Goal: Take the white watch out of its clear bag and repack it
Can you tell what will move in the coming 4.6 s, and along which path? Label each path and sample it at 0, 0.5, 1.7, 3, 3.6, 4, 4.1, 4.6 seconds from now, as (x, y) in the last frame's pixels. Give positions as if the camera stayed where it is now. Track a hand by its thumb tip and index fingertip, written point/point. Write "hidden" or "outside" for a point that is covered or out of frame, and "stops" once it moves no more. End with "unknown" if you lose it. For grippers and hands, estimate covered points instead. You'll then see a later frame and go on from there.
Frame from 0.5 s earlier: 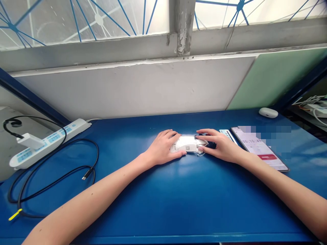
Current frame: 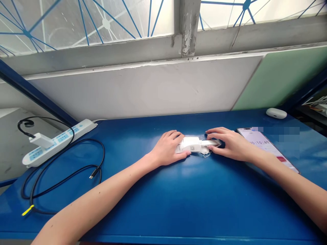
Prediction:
white wristwatch: (208, 143) (207, 142) (211, 133) (192, 130) stops
left hand: (190, 154)/(186, 139) (189, 153)/(186, 140) (195, 147)/(193, 128) (195, 135)/(206, 143) (194, 134)/(205, 141) (194, 136)/(206, 144) (193, 136)/(206, 144) (194, 135)/(204, 141)
right hand: (209, 147)/(207, 142) (205, 146)/(201, 142) (214, 137)/(205, 134) (189, 109)/(176, 118) (193, 106)/(177, 114) (197, 103)/(177, 114) stops

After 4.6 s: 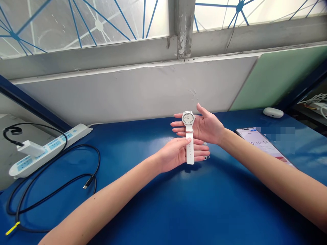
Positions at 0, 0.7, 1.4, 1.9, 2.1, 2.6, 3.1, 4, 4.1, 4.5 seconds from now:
white wristwatch: (190, 132) (188, 130) (189, 131) (190, 131) (191, 131) (191, 130) (190, 129) (186, 122) (186, 123) (187, 131)
left hand: (193, 138)/(204, 144) (191, 138)/(201, 142) (197, 138)/(206, 146) (196, 138)/(206, 145) (198, 139)/(206, 145) (197, 138)/(208, 145) (194, 136)/(203, 142) (193, 136)/(194, 133) (193, 135)/(194, 132) (197, 135)/(200, 141)
right hand: (197, 105)/(176, 117) (189, 113)/(175, 118) (184, 115)/(178, 115) (184, 118)/(176, 118) (184, 117)/(176, 118) (185, 117)/(177, 117) (187, 114)/(179, 112) (186, 113)/(186, 117) (186, 114)/(186, 118) (187, 108)/(181, 120)

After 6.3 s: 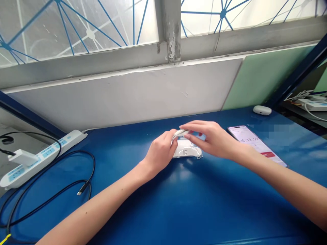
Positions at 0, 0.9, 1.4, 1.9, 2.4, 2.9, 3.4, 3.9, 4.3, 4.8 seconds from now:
white wristwatch: (180, 133) (197, 140) (202, 141) (197, 144) (198, 145) hidden hidden hidden hidden hidden
left hand: (176, 138)/(179, 134) (187, 158)/(183, 140) (185, 153)/(185, 141) (186, 154)/(186, 142) (186, 155)/(187, 141) (185, 154)/(186, 141) (186, 154)/(186, 139) (187, 158)/(186, 140) (188, 159)/(187, 141) unknown
right hand: (187, 135)/(179, 131) (206, 144)/(200, 141) (212, 143)/(208, 140) (202, 150)/(195, 146) (205, 145)/(200, 144) (200, 153)/(191, 136) (197, 159)/(190, 152) (199, 149)/(194, 145) (198, 151)/(191, 146) (196, 155)/(189, 146)

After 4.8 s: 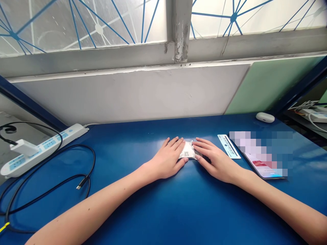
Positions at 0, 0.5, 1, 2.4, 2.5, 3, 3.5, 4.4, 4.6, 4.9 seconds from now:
clear plastic bag with white label: (188, 150) (188, 151) (191, 153) (192, 156) (192, 156) (189, 153) (189, 153) (188, 150) stops
right hand: (196, 158)/(189, 148) (193, 164)/(189, 148) (202, 148)/(191, 144) (201, 144)/(193, 138) (200, 149)/(193, 136) (197, 165)/(191, 140) (196, 165)/(192, 139) (194, 158)/(191, 137) (193, 153)/(190, 137) (192, 153)/(189, 136)

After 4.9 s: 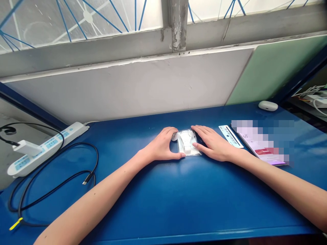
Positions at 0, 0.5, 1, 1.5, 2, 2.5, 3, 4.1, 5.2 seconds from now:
left hand: (184, 158)/(182, 133) (187, 161)/(182, 134) (188, 160)/(181, 132) (188, 160)/(182, 133) (187, 157)/(181, 131) (176, 150)/(188, 135) (175, 140)/(181, 130) (181, 153)/(180, 133) (182, 154)/(180, 133)
right hand: (194, 145)/(190, 128) (195, 153)/(192, 129) (197, 154)/(193, 127) (197, 154)/(192, 128) (197, 152)/(193, 129) (200, 143)/(195, 136) (198, 144)/(193, 133) (199, 146)/(195, 128) (204, 149)/(196, 128)

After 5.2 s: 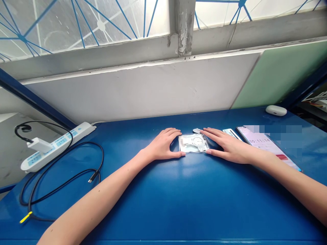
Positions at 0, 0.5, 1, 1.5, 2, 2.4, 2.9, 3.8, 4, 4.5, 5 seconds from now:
left hand: (186, 156)/(184, 135) (184, 156)/(184, 135) (185, 156)/(185, 135) (184, 156)/(184, 134) (186, 159)/(184, 135) (185, 152)/(184, 136) (185, 149)/(183, 129) (185, 154)/(185, 135) stops

